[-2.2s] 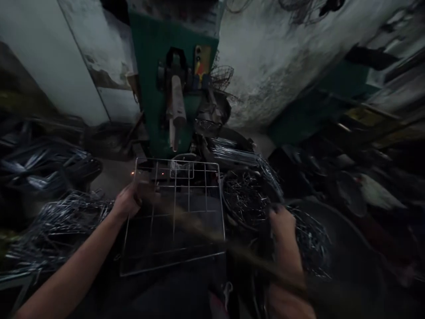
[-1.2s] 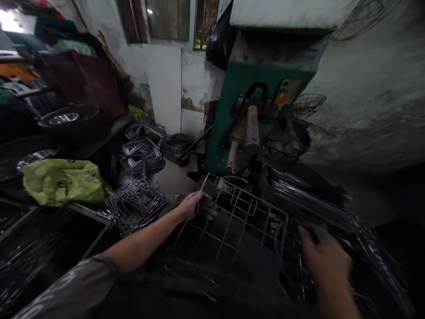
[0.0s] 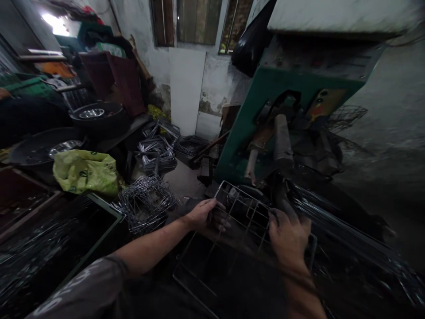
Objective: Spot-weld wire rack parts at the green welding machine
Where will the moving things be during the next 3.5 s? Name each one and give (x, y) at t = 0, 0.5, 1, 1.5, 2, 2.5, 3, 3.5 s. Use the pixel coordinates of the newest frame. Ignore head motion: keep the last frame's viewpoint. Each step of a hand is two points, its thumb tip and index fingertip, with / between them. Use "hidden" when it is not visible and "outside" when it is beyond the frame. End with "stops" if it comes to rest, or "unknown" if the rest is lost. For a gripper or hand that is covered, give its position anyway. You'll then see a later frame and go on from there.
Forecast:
wire grid rack: (240, 250) (239, 248) (247, 233) (248, 229) (249, 225) (247, 225) (239, 230) (231, 223)
left hand: (215, 199)/(222, 207) (216, 199)/(223, 207) (219, 189)/(226, 197) (220, 188)/(227, 195) (223, 184)/(229, 191) (222, 184)/(226, 192) (209, 190)/(214, 196) (202, 185)/(205, 190)
right hand: (270, 213)/(268, 210) (266, 213)/(262, 209) (267, 198)/(264, 196) (267, 196)/(264, 194) (270, 194)/(264, 190) (279, 200)/(276, 192) (297, 235)/(291, 230) (283, 217)/(279, 213)

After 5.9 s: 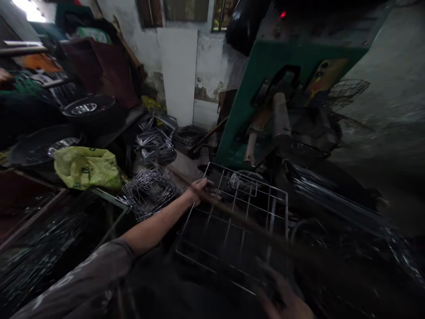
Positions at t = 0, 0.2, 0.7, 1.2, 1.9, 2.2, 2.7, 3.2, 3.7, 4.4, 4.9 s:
wire grid rack: (236, 223) (234, 220) (236, 218) (244, 209) (246, 202) (248, 201) (251, 195) (251, 192) (252, 189) (241, 148) (239, 148)
long straight wire rod: hidden (240, 223) (236, 219) (245, 208) (246, 204) (247, 203) (250, 196) (249, 192) (252, 187) (246, 146) (245, 148)
left hand: (208, 178)/(212, 184) (206, 178)/(211, 183) (207, 178)/(211, 183) (211, 170)/(215, 176) (214, 163)/(219, 169) (216, 162)/(220, 168) (217, 159)/(221, 165) (218, 157)/(222, 162) (218, 154)/(223, 159) (211, 132)/(216, 132) (211, 133)/(216, 132)

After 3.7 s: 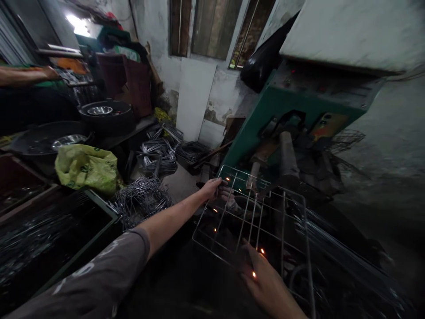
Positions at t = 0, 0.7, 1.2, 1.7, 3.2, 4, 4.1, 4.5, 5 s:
wire grid rack: (254, 221) (245, 175) (244, 175) (244, 171) hidden hidden (221, 214) (232, 224) (233, 216)
long straight wire rod: (253, 218) (251, 174) (250, 176) (251, 172) hidden hidden hidden hidden hidden
left hand: (223, 177)/(227, 183) (218, 154)/(223, 154) stops
right hand: (246, 273)/(240, 243) (266, 207)/(267, 193) (263, 205)/(264, 193) (263, 198)/(264, 190) unknown

